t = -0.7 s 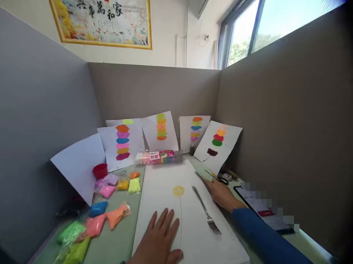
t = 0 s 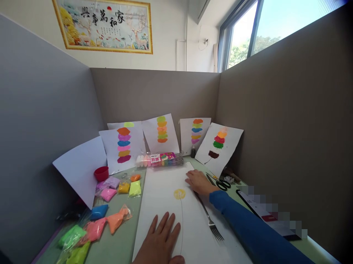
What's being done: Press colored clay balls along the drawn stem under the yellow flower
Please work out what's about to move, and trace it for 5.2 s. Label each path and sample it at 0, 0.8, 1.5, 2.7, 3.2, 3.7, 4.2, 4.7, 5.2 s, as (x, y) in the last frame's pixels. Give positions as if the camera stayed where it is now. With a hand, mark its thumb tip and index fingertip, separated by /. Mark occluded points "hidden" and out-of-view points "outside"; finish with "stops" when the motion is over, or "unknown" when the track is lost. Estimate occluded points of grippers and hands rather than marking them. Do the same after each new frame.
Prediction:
metal fork: (209, 218) (209, 218) (208, 212) (226, 208) stops
small bag of orange clay: (136, 177) (136, 177) (136, 177) (136, 177) (136, 177) (136, 177) (141, 177) (161, 191) (165, 199)
white sheet with yellow flower and drawn stem: (181, 211) (181, 212) (180, 220) (179, 213) stops
left hand: (182, 259)/(182, 227) (183, 257)/(183, 226) (166, 228)/(170, 211) (127, 188)/(127, 187) (122, 190)/(120, 188) (142, 179)/(137, 179) (144, 178)/(140, 180) (163, 190)/(164, 184) (164, 196)/(167, 195)
right hand: (191, 180)/(190, 178) (198, 181)/(196, 179) (207, 203)/(205, 204) (186, 193)/(192, 201) (183, 202)/(188, 211) (184, 201)/(188, 207) (184, 201)/(188, 207) (186, 199)/(183, 198) (174, 194)/(175, 192)

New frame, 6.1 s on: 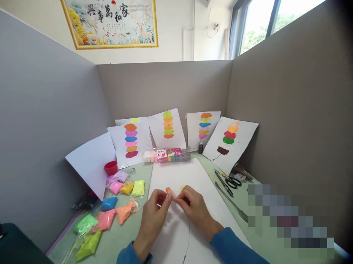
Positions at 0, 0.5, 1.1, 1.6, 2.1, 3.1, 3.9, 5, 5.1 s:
small bag of orange clay: (169, 193) (178, 192) (170, 195) (183, 192) (182, 194) (182, 195) (182, 196) (167, 195) (168, 195)
left hand: (172, 196)/(168, 198) (171, 197)/(171, 196) (164, 192)/(163, 200) (171, 197)/(173, 202) (170, 197)/(174, 203) (169, 195)/(172, 202) (169, 196)/(172, 203) (174, 199)/(173, 207) (174, 201)/(173, 210)
right hand: (177, 197)/(182, 204) (173, 207)/(167, 208) (189, 187)/(186, 190) (181, 190)/(183, 188) (181, 190)/(180, 190) (181, 192)/(181, 190) (180, 193)/(181, 190) (176, 203)/(173, 207) (177, 204)/(175, 209)

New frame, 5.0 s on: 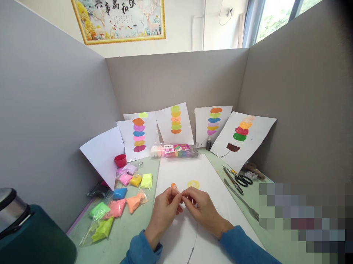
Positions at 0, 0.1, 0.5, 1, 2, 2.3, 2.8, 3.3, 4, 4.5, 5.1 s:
small bag of orange clay: (174, 188) (175, 189) (177, 188) (177, 187) (183, 195) (178, 193) (180, 196) (180, 193) (179, 194) (180, 195) (180, 197)
left hand: (183, 193)/(181, 200) (183, 195)/(182, 204) (180, 197)/(180, 206) (180, 195)/(181, 205) (181, 200)/(185, 187) (179, 197)/(180, 182) (183, 201)/(183, 183) (181, 194)/(183, 184) (176, 188)/(180, 191) (177, 186)/(184, 193) (179, 189)/(183, 195)
right hand: (185, 197)/(182, 201) (185, 198)/(183, 203) (186, 196)/(187, 204) (185, 193)/(182, 187) (191, 187)/(190, 192) (189, 187)/(190, 189) (191, 195)/(183, 195) (193, 194)/(181, 192) (191, 194)/(181, 192) (188, 191)/(180, 191) (184, 203)/(180, 193)

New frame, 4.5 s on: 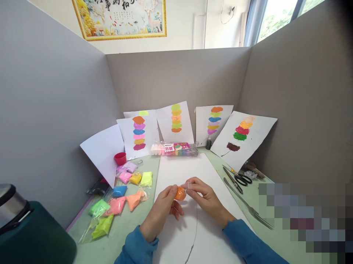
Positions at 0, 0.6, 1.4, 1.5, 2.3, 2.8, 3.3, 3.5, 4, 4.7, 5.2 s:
left hand: (178, 184)/(184, 191) (179, 188)/(184, 194) (182, 190)/(183, 185) (181, 189)/(183, 188) (183, 189)/(184, 194) (185, 190)/(185, 195) (180, 189)/(183, 199) (180, 188)/(181, 198) (180, 189)/(182, 199) (180, 189)/(180, 198) (181, 190)/(179, 199)
right hand: (188, 190)/(181, 189) (185, 201)/(180, 191) (187, 192)/(185, 190) (187, 194)/(184, 189) (184, 199)/(183, 194) (187, 198)/(189, 199) (185, 204)/(184, 197) (185, 201)/(187, 197) (186, 201)/(186, 202) (186, 199)/(186, 202) (186, 198)/(193, 197)

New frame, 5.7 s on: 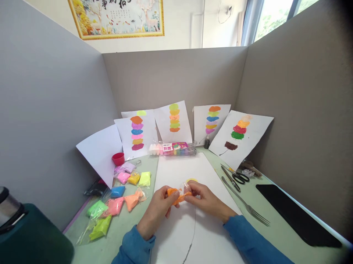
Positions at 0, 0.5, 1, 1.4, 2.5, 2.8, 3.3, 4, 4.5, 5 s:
small bag of orange clay: (179, 195) (179, 196) (179, 197) (178, 200) (175, 199) (173, 195) (174, 194) (182, 197) (156, 189) (144, 193)
left hand: (179, 190)/(177, 198) (177, 190)/(176, 199) (177, 189)/(174, 199) (183, 195)/(180, 198) (182, 200)/(177, 196) (179, 190)/(175, 189) (176, 190)/(176, 186) (181, 192)/(180, 187) (154, 178)/(155, 181) (182, 180)/(191, 184)
right hand: (186, 197)/(192, 199) (193, 193)/(190, 194) (191, 198)/(183, 195) (187, 196)/(187, 198) (185, 199)/(186, 201) (193, 181)/(188, 182) (195, 177)/(190, 181) (187, 189)/(191, 194) (192, 179)/(187, 176) (192, 183)/(184, 180)

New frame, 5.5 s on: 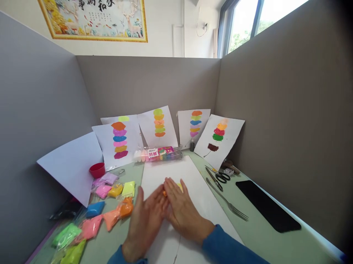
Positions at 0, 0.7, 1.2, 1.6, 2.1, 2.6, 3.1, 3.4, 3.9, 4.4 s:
small bag of orange clay: (126, 207) (126, 207) (126, 207) (126, 207) (126, 207) (126, 207) (126, 207) (126, 207) (127, 204) (139, 203)
small orange clay ball: (165, 193) (160, 195) (161, 199) (161, 203) (155, 204) (148, 205) (141, 206) (150, 214) (151, 191) (151, 190)
left hand: (145, 186)/(166, 184) (146, 187)/(163, 182) (144, 187)/(162, 183) (160, 192)/(166, 191) (161, 198)/(159, 194) (160, 207)/(161, 199) (146, 203)/(145, 201) (150, 208)/(151, 206) (134, 208)/(122, 191) (143, 212)/(137, 181)
right hand: (159, 214)/(162, 184) (158, 216)/(156, 189) (159, 219)/(152, 197) (165, 203)/(160, 200) (187, 178)/(184, 177) (185, 186)/(182, 186) (170, 196)/(166, 194) (151, 215)/(148, 220) (152, 191)/(150, 193) (155, 191)/(152, 191)

